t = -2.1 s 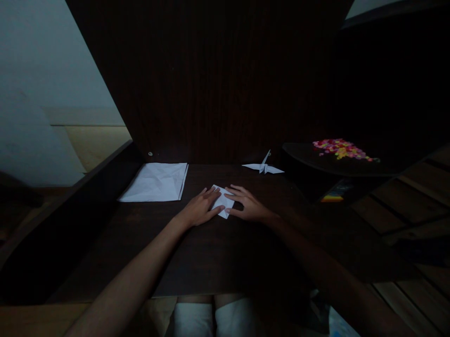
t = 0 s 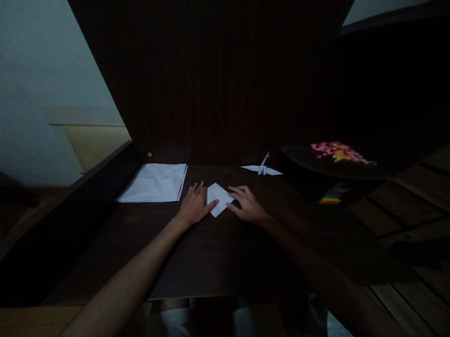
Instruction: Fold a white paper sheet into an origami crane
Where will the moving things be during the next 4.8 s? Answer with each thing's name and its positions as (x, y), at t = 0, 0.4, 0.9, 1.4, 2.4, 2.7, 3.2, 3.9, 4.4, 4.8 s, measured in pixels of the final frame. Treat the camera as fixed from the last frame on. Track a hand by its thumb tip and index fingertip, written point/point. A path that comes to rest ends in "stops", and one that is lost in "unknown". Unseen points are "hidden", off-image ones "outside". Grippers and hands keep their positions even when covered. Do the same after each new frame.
white origami paper in progress: (217, 199) (218, 200) (220, 198) (219, 202) (223, 204) stops
left hand: (218, 202)/(208, 189) (211, 197)/(209, 190) (214, 192)/(210, 184) (210, 194)/(214, 188) (220, 206)/(223, 197) (222, 206)/(226, 198) (227, 220)/(227, 198) (227, 219)/(228, 196) (226, 219)/(229, 196) (218, 213)/(225, 200)
right hand: (227, 206)/(225, 195) (228, 205)/(226, 191) (233, 196)/(233, 187) (231, 203)/(227, 194) (236, 208)/(225, 197) (235, 206)/(226, 196) (234, 201)/(229, 196) (232, 199)/(228, 192) (227, 208)/(224, 203) (230, 206)/(224, 200)

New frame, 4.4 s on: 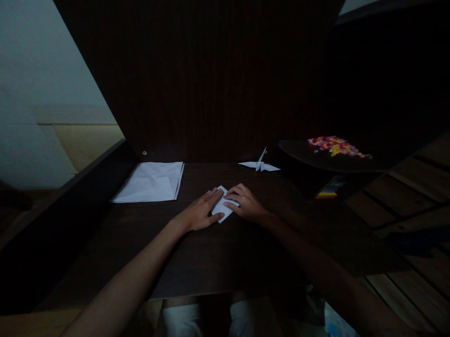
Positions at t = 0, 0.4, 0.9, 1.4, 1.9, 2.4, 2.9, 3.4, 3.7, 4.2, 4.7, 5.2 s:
left hand: (224, 216)/(227, 193) (216, 210)/(222, 198) (205, 208)/(220, 196) (207, 201)/(216, 179) (209, 202)/(220, 183) (212, 201)/(220, 186) (213, 199)/(214, 196) (213, 200)/(214, 199) (218, 206)/(216, 200) (218, 207)/(223, 198) (220, 212)/(222, 194) (223, 215)/(223, 201)
right hand: (225, 205)/(222, 200) (228, 204)/(222, 197) (230, 202)/(223, 195) (229, 204)/(223, 197) (227, 206)/(221, 197) (222, 212)/(217, 202) (222, 214)/(217, 200) (225, 215)/(219, 199) (228, 215)/(218, 199) (227, 215)/(218, 199) (225, 214)/(219, 198) (228, 207)/(223, 192)

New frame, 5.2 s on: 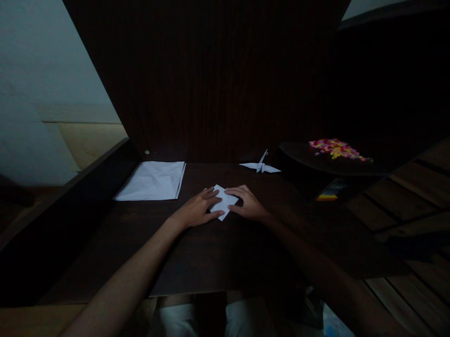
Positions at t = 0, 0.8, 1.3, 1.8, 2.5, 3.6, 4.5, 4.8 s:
white origami paper in progress: (222, 202) (223, 204) (224, 202) (224, 202) (222, 201) (226, 193) (227, 208) (227, 209)
left hand: (223, 215)/(224, 201) (217, 210)/(226, 198) (224, 223)/(229, 195) (222, 218)/(230, 194) (223, 214)/(226, 208) (219, 198)/(222, 197) (223, 200)/(227, 196) (221, 193)/(225, 196)
right hand: (228, 207)/(223, 192) (232, 199)/(226, 196) (230, 196)/(227, 197) (232, 195)/(229, 195) (234, 211)/(224, 206) (232, 195)/(232, 180) (230, 196)/(227, 192) (231, 197)/(227, 194)

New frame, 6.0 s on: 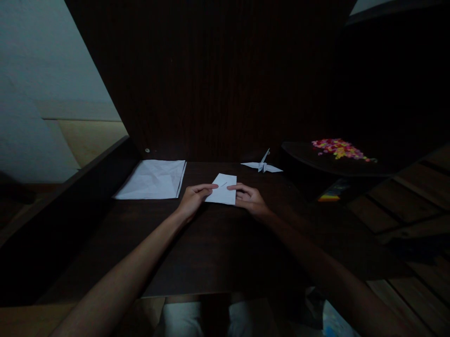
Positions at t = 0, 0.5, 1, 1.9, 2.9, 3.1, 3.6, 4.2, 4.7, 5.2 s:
white origami paper in progress: (223, 190) (225, 190) (224, 200) (223, 206) (222, 213) (224, 212) (224, 212) (222, 210) (221, 205) (225, 201)
left hand: (213, 191)/(217, 187) (219, 196)/(220, 189) (225, 202)/(227, 197) (217, 200)/(219, 196) (221, 207)/(223, 204) (222, 206)/(223, 202) (219, 209)/(222, 204) (219, 199)/(219, 201) (219, 192)/(216, 189) (220, 191)/(214, 189)
right hand: (232, 204)/(230, 190) (231, 196)/(231, 197) (230, 200)/(230, 187) (229, 203)/(225, 193) (228, 208)/(222, 207) (229, 207)/(224, 204) (229, 208)/(224, 202) (227, 203)/(225, 201) (228, 200)/(228, 183) (232, 195)/(230, 183)

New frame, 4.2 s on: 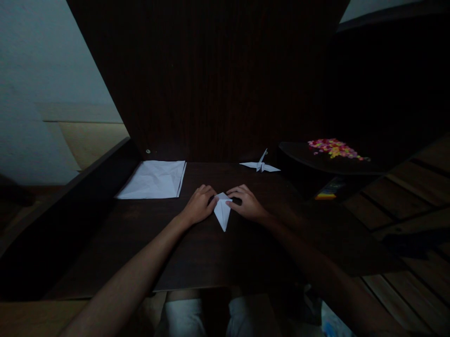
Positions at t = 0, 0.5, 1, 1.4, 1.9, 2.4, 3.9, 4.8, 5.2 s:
white origami paper in progress: (222, 209) (221, 204) (225, 200) (225, 200) (224, 199) (224, 204) (224, 208) (226, 206) (227, 204)
left hand: (219, 198)/(219, 200) (219, 191)/(216, 188) (220, 190)/(214, 188) (220, 191)/(219, 190) (224, 198)/(222, 185) (221, 196)/(221, 190) (221, 195)/(222, 197) (223, 193)/(223, 193) (223, 195)/(220, 186)
right hand: (227, 202)/(225, 200) (228, 199)/(228, 182) (231, 193)/(229, 183) (231, 193)/(227, 188) (229, 197)/(227, 187) (229, 195)/(226, 190) (228, 195)/(228, 198) (230, 194)/(230, 195) (230, 196)/(228, 187)

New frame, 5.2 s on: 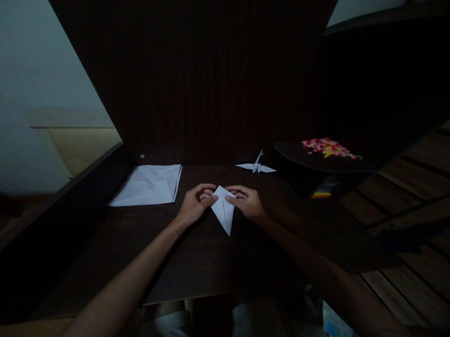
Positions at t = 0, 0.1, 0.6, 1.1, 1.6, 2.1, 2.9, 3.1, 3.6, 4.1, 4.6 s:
left hand: (219, 198)/(216, 189) (220, 198)/(216, 189) (219, 207)/(221, 202) (222, 203)/(219, 207) (217, 196)/(217, 198) (211, 194)/(210, 188) (215, 223)/(213, 203) (214, 219)/(211, 206) (209, 207)/(213, 198) (209, 204)/(213, 190) (213, 203)/(215, 193)
right hand: (226, 199)/(225, 190) (226, 199)/(225, 189) (228, 195)/(229, 186) (231, 193)/(230, 184) (239, 196)/(231, 188) (230, 193)/(231, 189) (233, 206)/(223, 201) (234, 207)/(223, 201) (233, 207)/(223, 199) (229, 208)/(222, 198) (227, 204)/(223, 200)

